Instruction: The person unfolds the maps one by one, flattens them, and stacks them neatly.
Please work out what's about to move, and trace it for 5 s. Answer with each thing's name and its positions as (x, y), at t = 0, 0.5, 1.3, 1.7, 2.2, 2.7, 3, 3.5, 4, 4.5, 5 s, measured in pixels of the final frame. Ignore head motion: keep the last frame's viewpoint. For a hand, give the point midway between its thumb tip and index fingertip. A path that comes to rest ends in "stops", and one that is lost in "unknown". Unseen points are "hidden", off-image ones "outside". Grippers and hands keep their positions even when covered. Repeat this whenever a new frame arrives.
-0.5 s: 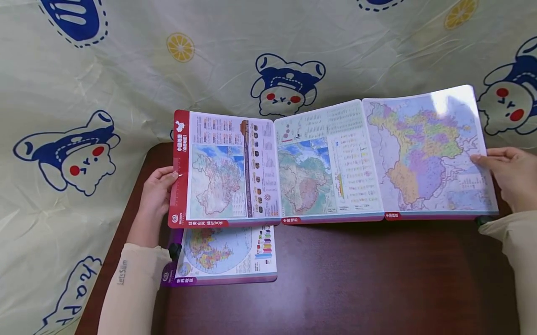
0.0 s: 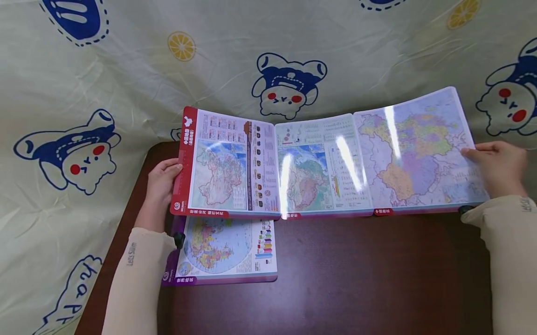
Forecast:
left hand: (193, 161) (195, 159) (198, 167) (201, 177) (228, 182) (250, 208) (250, 209) (252, 204) (237, 194) (190, 190) (189, 199)
right hand: (470, 148) (457, 142) (450, 137) (452, 144) (402, 158) (370, 198) (369, 200) (369, 193) stops

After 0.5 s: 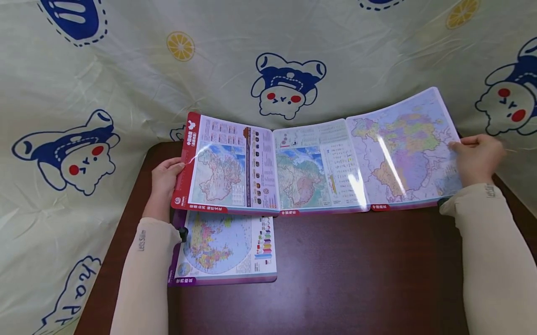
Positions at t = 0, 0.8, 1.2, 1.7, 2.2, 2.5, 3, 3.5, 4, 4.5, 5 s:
purple-edged folding world map: (223, 242) (223, 242) (223, 242) (223, 242) (223, 242) (223, 242) (223, 242) (223, 242) (219, 238) (225, 241) (227, 255)
left hand: (194, 159) (197, 167) (200, 177) (227, 182) (249, 208) (250, 210) (252, 204) (237, 194) (189, 190) (188, 200) (192, 212)
right hand: (456, 142) (449, 137) (451, 143) (401, 158) (369, 198) (369, 200) (368, 193) stops

